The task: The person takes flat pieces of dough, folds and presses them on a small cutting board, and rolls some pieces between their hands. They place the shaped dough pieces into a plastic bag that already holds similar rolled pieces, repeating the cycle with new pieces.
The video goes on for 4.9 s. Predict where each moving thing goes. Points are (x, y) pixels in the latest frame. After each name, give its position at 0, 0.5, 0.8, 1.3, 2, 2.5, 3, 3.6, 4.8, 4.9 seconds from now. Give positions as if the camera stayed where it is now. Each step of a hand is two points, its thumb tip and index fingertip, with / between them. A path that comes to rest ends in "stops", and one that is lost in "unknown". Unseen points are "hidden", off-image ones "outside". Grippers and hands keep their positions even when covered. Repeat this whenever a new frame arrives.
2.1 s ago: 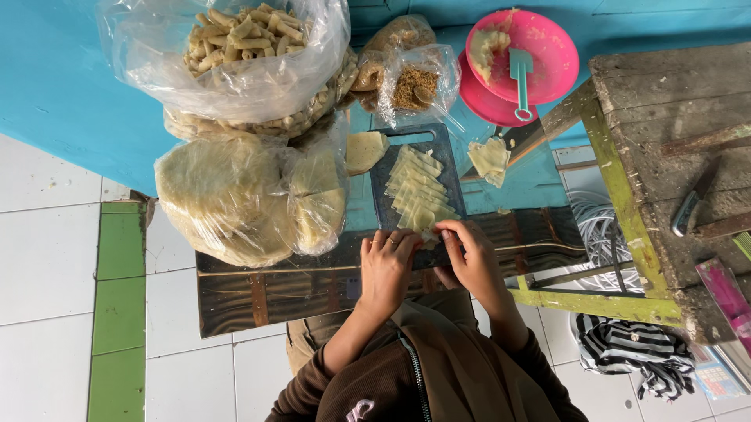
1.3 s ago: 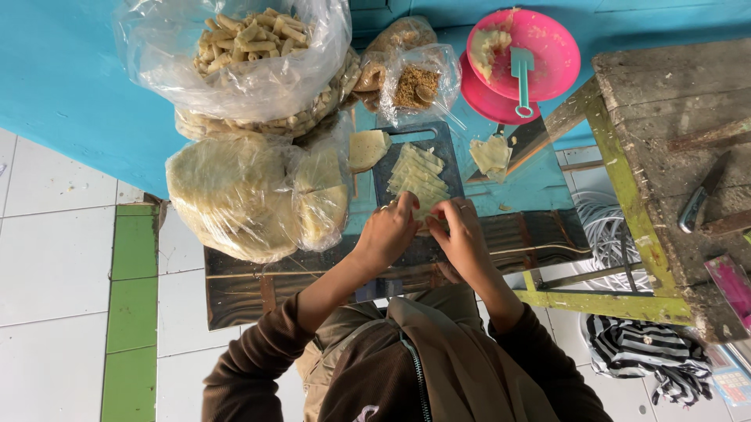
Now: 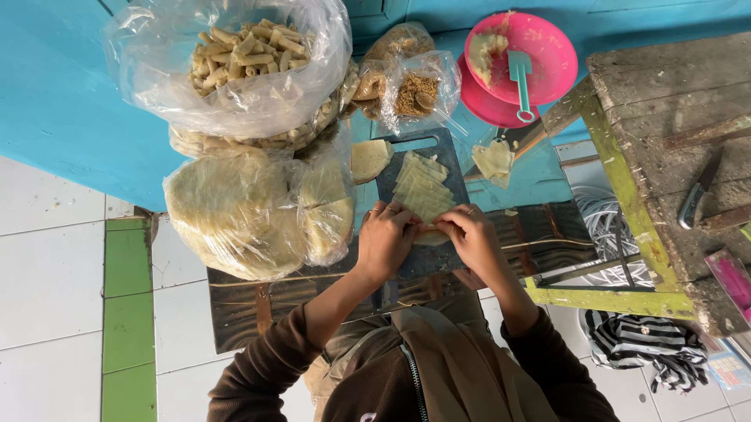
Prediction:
thin dough wrapper: (428, 226) (432, 222) (429, 213) (432, 208) outside hidden hidden hidden hidden hidden
clear plastic spoon: (442, 115) (442, 115) (442, 115) (442, 115) (446, 112) (447, 111) (445, 110) (445, 101) (462, 224) (462, 225)
left hand: (422, 225)/(415, 223) (426, 226)/(421, 220) (423, 211)/(415, 207) (432, 229)/(415, 211) (427, 231)/(417, 225) (435, 228)/(424, 225) (431, 242)/(419, 226) (430, 234)/(423, 219) stops
right hand: (441, 224)/(440, 218) (445, 226)/(444, 219) (445, 215)/(438, 209) (467, 218)/(446, 204) (389, 38)/(394, 11) (454, 125)/(463, 108) (459, 117)/(461, 111) (460, 110)/(462, 102) (486, 228)/(488, 219) (488, 228)/(489, 220)

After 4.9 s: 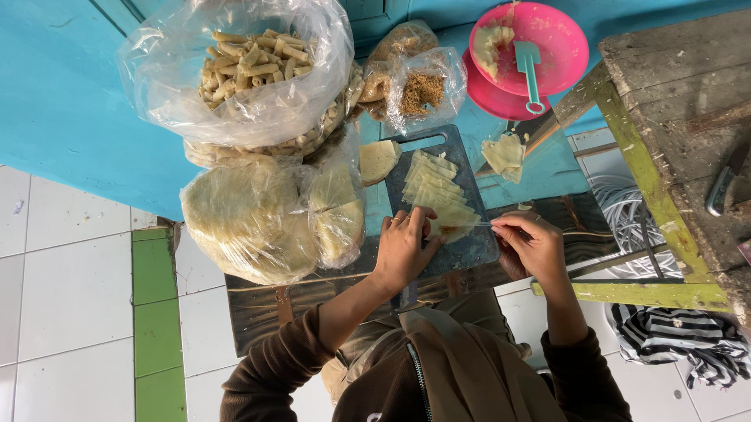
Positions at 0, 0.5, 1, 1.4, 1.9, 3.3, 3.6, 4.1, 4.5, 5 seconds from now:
clear plastic spoon: (471, 225) (477, 220) (437, 100) (447, 111) stops
left hand: (441, 240)/(431, 218) (448, 243)/(438, 219) (440, 237)/(432, 213) (441, 245)/(437, 218) (443, 251)/(441, 237) (448, 243)/(440, 230) (448, 237)/(438, 229) (442, 223)/(434, 220) (448, 219)/(440, 215) (447, 227)/(440, 223)
right hand: (497, 228)/(498, 219) (507, 223)/(503, 213) (452, 104)/(462, 80) (473, 215)/(481, 209) (466, 233)/(474, 218) (469, 222)/(463, 216) (460, 223)/(460, 214) (458, 214)/(468, 205) (460, 223)/(461, 213) (461, 225)/(465, 218)

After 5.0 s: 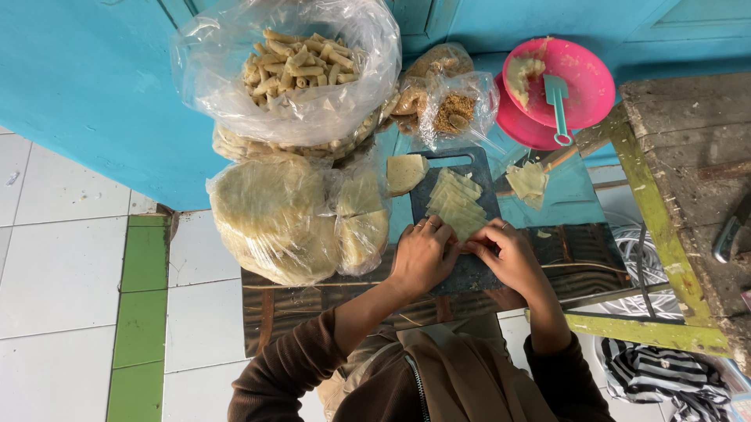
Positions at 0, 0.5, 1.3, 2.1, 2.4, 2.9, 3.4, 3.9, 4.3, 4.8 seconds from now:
thin dough wrapper: (465, 245) (461, 247) (457, 249) (452, 242) (471, 219) hidden hidden hidden hidden hidden
clear plastic spoon: (475, 134) (475, 134) (475, 134) (475, 134) (475, 134) (473, 130) (471, 127) (458, 121) (448, 115) (462, 113)
left hand: (456, 246)/(450, 242) (457, 249)/(448, 242) (454, 254)/(446, 245) (443, 237)/(437, 228) (453, 239)/(438, 228) (457, 239)/(446, 231) (449, 235)/(434, 228) (436, 233)/(421, 227) (435, 227)/(421, 223) (432, 232)/(426, 221)
right hand: (469, 246)/(473, 240) (469, 244)/(473, 237) (463, 249)/(470, 242) (458, 255)/(461, 239) (481, 227)/(480, 212) (398, 121)/(396, 106) (481, 124)/(490, 118) (462, 133)/(470, 120) (459, 121)/(461, 111) (472, 114)/(474, 107)

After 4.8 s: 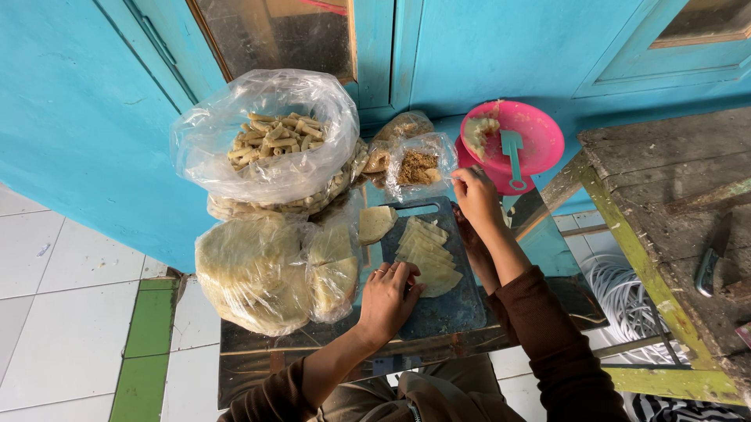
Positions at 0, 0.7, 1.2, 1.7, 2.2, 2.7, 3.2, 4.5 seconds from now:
clear plastic spoon: (442, 176) (438, 174) (432, 171) (445, 239) (451, 272) (455, 277) (435, 179) (440, 189)
left hand: (422, 286)/(415, 276) (423, 287)/(417, 270) (414, 280)/(413, 264) (421, 283)/(412, 262) (422, 290)/(416, 265) (426, 291)/(418, 265) (427, 278)/(416, 257) (423, 295)/(416, 281)
right hand: (452, 176)/(453, 170) (444, 169)/(445, 164) (438, 165)/(438, 161) (464, 244)/(463, 237) (472, 276)/(472, 267) (474, 278)/(473, 270) (441, 181)/(445, 168) (446, 305)/(437, 290)

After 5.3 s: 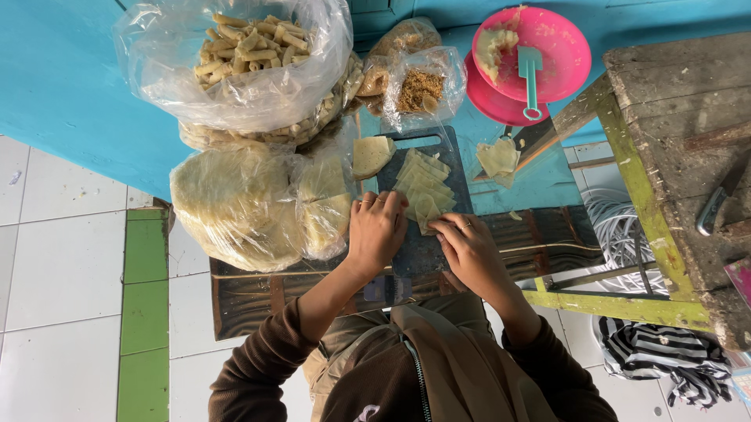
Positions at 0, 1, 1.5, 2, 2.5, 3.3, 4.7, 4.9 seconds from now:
left hand: (401, 213)/(402, 205) (422, 220)/(414, 216) (429, 228)/(423, 219) (425, 227)/(421, 218) (421, 220)/(418, 216) (423, 223)/(424, 214) (422, 230)/(421, 223) (427, 231)/(421, 223)
right hand: (441, 239)/(432, 224) (428, 213)/(433, 203) (441, 222)/(444, 211) (442, 223)/(440, 213) (444, 221)/(440, 212) (440, 230)/(438, 214) stops

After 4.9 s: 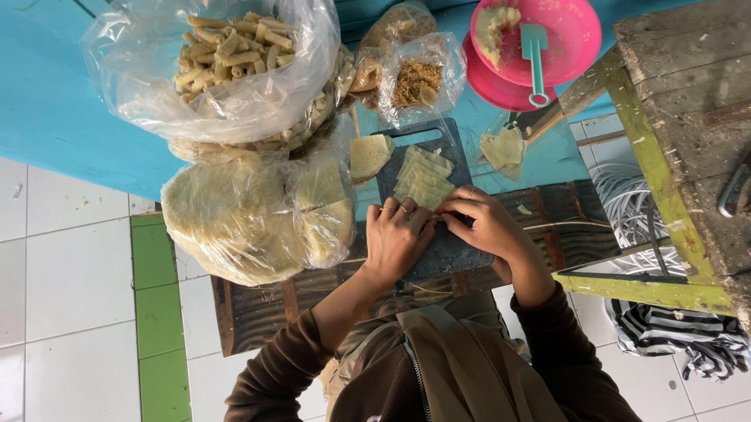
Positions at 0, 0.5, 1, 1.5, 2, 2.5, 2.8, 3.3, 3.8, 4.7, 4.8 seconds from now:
thin dough wrapper: (438, 215) (434, 218) (436, 216) (433, 217) (432, 214) (433, 211) (431, 209) (428, 199) (423, 199) (422, 197) (431, 192)
left hand: (430, 223)/(424, 216) (424, 226)/(427, 215) (424, 217)/(427, 208) (424, 218)/(428, 208) (422, 216)/(423, 207) (426, 217)/(420, 209) (423, 210)/(413, 207) (416, 202)/(414, 197) (416, 196)/(410, 195) (425, 209)/(406, 198) (425, 207)/(408, 199)
right hand: (444, 219)/(439, 209) (445, 222)/(438, 210) (444, 225)/(441, 212) (442, 220)/(441, 209) (443, 220)/(442, 209) (446, 209)/(445, 203) (441, 207)/(443, 201) (438, 200)/(442, 192) (435, 198)/(437, 193) (444, 204)/(428, 184) (451, 192)/(443, 177)

